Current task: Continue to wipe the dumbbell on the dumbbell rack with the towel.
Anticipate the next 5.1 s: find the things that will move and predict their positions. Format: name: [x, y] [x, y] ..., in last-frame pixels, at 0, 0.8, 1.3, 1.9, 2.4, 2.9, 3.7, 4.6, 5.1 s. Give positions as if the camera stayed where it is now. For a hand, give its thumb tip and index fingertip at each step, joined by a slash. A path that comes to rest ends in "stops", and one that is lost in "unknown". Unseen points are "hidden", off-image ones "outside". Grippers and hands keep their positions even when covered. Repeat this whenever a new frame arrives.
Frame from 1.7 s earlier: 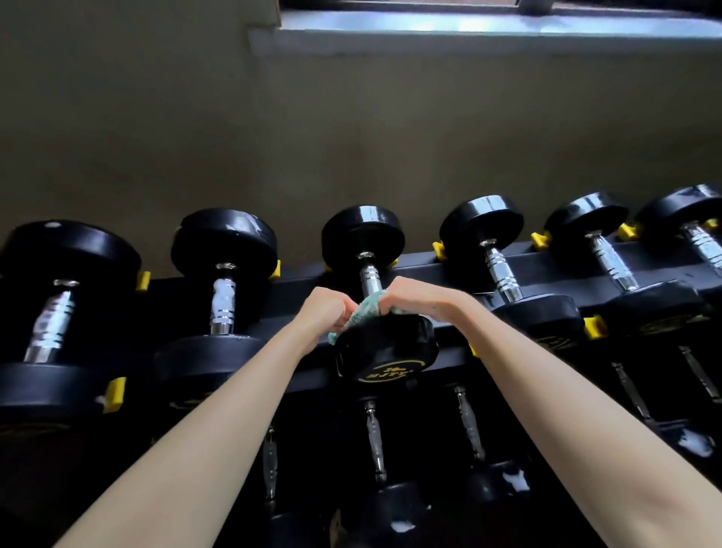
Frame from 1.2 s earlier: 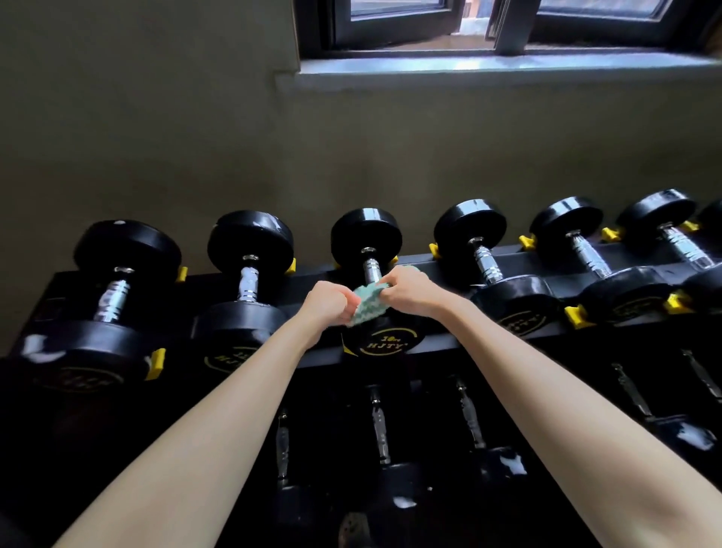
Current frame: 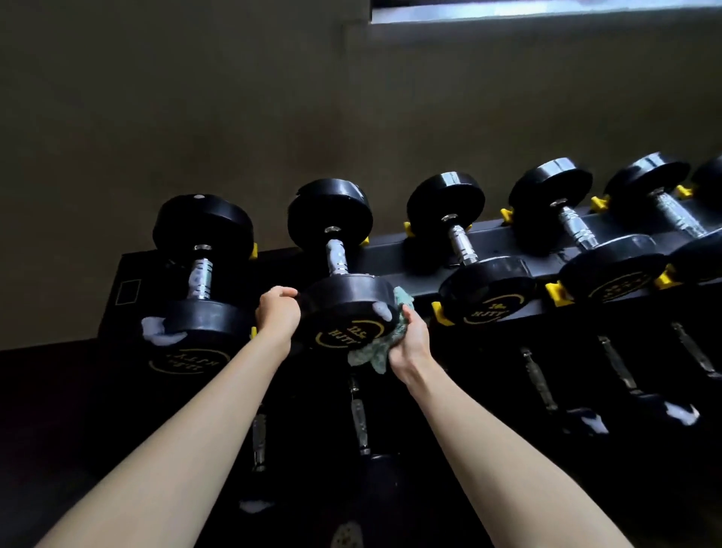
green patterned towel: [386, 337] [386, 294] [327, 282] [349, 260] [391, 238] [435, 215] [379, 265] [418, 227] [379, 226]
left hand: [280, 312]/[300, 294] [283, 308]/[301, 294] [274, 266]/[297, 291] [324, 230]/[337, 216] [403, 270]/[381, 275] [383, 240]/[406, 237] [273, 295]/[283, 296] [296, 232]/[305, 224] [278, 231]/[284, 223]
right hand: [405, 308]/[385, 311] [372, 287]/[383, 287] [381, 268]/[347, 252] [385, 267]/[368, 239] [418, 213]/[378, 220] [440, 204]/[425, 198] [372, 273]/[365, 272] [427, 204]/[417, 207] [380, 205]/[369, 209]

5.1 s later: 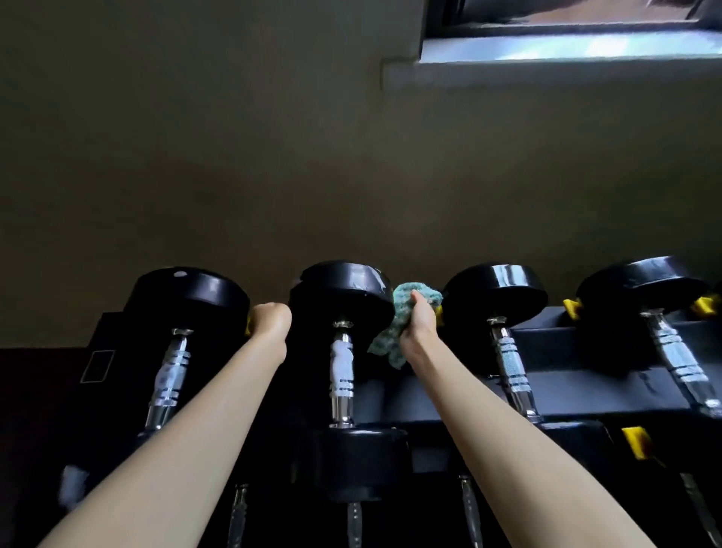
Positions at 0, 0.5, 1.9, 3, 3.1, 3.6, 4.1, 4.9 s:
green patterned towel: [403, 319] [388, 263] [293, 278] [413, 303] [415, 306] [428, 308] [414, 329] [348, 315]
left hand: [277, 312]/[283, 309] [277, 311]/[282, 308] [280, 301]/[291, 294] [352, 283]/[365, 286] [380, 292]/[395, 308] [395, 299]/[419, 285] [397, 273]/[392, 301] [296, 299]/[321, 307]
right hand: [407, 291]/[392, 295] [386, 269]/[369, 275] [275, 258]/[277, 261] [449, 279]/[413, 267] [451, 282]/[417, 269] [428, 315]/[421, 291] [402, 332]/[398, 301] [377, 326]/[360, 310]

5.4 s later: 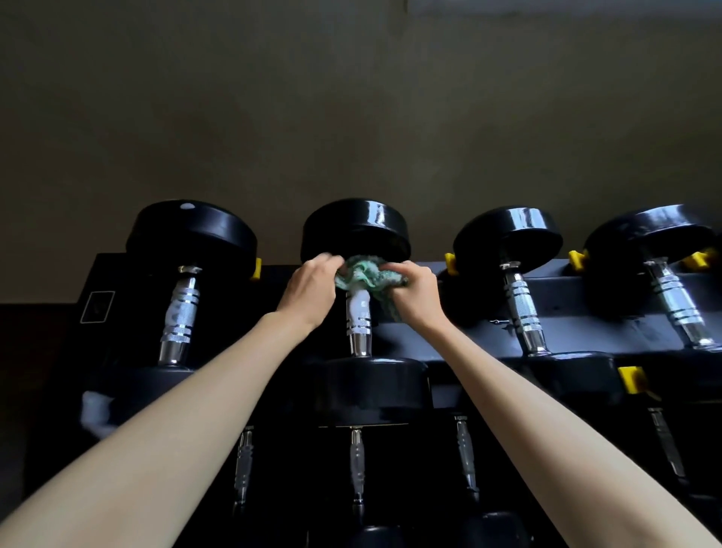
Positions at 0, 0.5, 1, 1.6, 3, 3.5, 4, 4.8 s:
green patterned towel: [365, 277] [372, 309] [374, 330] [394, 266] [326, 267] [345, 324] [386, 325] [377, 259]
left hand: [321, 268]/[337, 267] [324, 298]/[345, 301] [321, 327]/[337, 335] [340, 238]/[344, 238] [274, 285]/[296, 276] [276, 295]/[301, 287] [295, 288]/[321, 284] [333, 247]/[357, 241]
right hand: [398, 288]/[380, 266] [395, 324]/[378, 319] [404, 339]/[397, 339] [418, 276]/[393, 273] [360, 283]/[331, 253] [358, 331]/[337, 314] [387, 332]/[376, 329] [399, 274]/[388, 242]

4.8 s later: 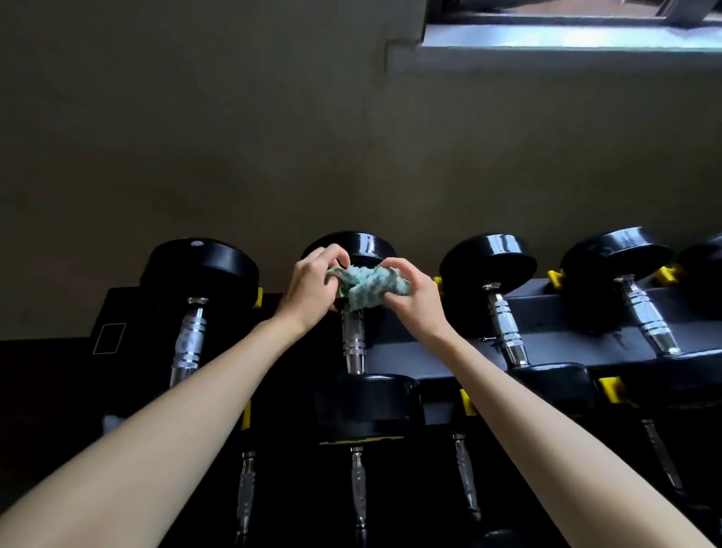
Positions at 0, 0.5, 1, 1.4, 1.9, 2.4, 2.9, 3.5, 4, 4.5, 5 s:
green patterned towel: [368, 285] [360, 299] [374, 357] [370, 367] [361, 501] [263, 453] [143, 408] [248, 414] [109, 409] [103, 449] [139, 447]
left hand: [328, 275]/[350, 269] [319, 296]/[335, 292] [321, 364]/[338, 381] [315, 378]/[339, 389] [308, 481]/[321, 495] [191, 472]/[178, 494] [99, 433]/[116, 430] [71, 421]/[99, 383] [57, 429]/[80, 395] [63, 424]/[88, 393] [60, 439]/[81, 396]
right hand: [388, 298]/[378, 269] [373, 308]/[369, 290] [400, 368]/[376, 366] [391, 369]/[370, 350] [385, 507]/[378, 492] [273, 446]/[281, 418] [147, 385]/[135, 374] [234, 417]/[255, 408] [106, 430]/[115, 386] [144, 476]/[99, 455] [158, 489]/[154, 466]

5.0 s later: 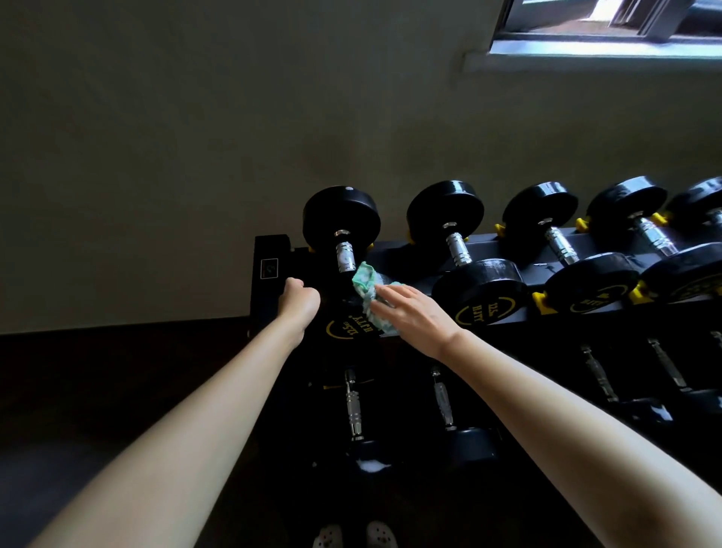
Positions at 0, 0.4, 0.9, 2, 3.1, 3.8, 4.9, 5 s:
green patterned towel: [371, 293] [426, 312] [417, 272] [420, 283] [352, 302] [415, 315] [384, 221] [384, 221]
left hand: [309, 298]/[300, 281] [308, 286]/[302, 266] [396, 264]/[395, 267] [370, 274]/[384, 275] [301, 285]/[321, 280] [303, 282]/[317, 281] [334, 220]/[305, 219] [333, 220]/[308, 220]
right hand: [393, 312]/[376, 308] [436, 312]/[425, 295] [431, 272]/[413, 255] [420, 275]/[416, 271] [360, 307]/[351, 315] [423, 326]/[418, 307] [385, 211]/[388, 215] [381, 214]/[380, 216]

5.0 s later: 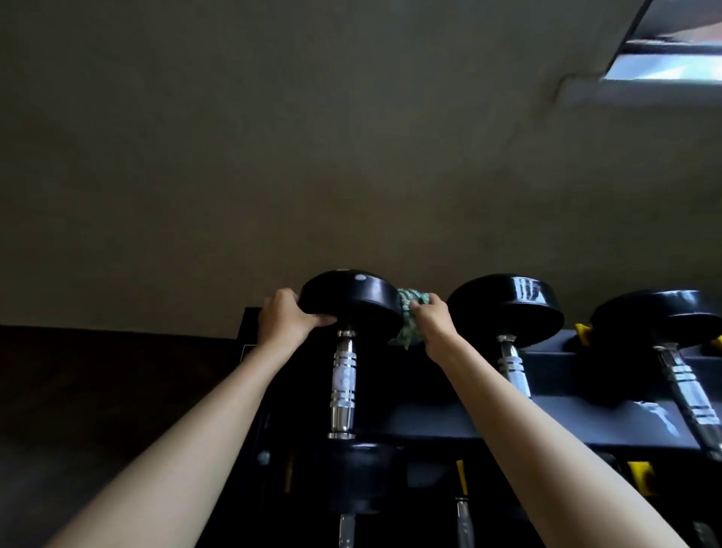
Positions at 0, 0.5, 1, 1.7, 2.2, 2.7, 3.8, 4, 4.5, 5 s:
green patterned towel: [412, 312] [350, 262] [323, 305] [267, 281] [279, 323] [290, 299] [340, 306] [339, 320] [338, 345] [333, 390]
left hand: [336, 317]/[303, 311] [331, 316]/[301, 311] [280, 325]/[296, 311] [266, 278]/[248, 265] [272, 318]/[266, 309] [282, 297]/[288, 285] [326, 313]/[338, 292] [308, 328]/[339, 314] [301, 357]/[325, 336] [300, 391]/[334, 386]
right hand: [408, 303]/[407, 301] [351, 263]/[347, 253] [316, 302]/[305, 295] [290, 263]/[285, 258] [332, 315]/[320, 268] [329, 314]/[322, 267] [367, 310]/[369, 306] [371, 324]/[365, 327] [372, 339]/[359, 334] [372, 389]/[355, 386]

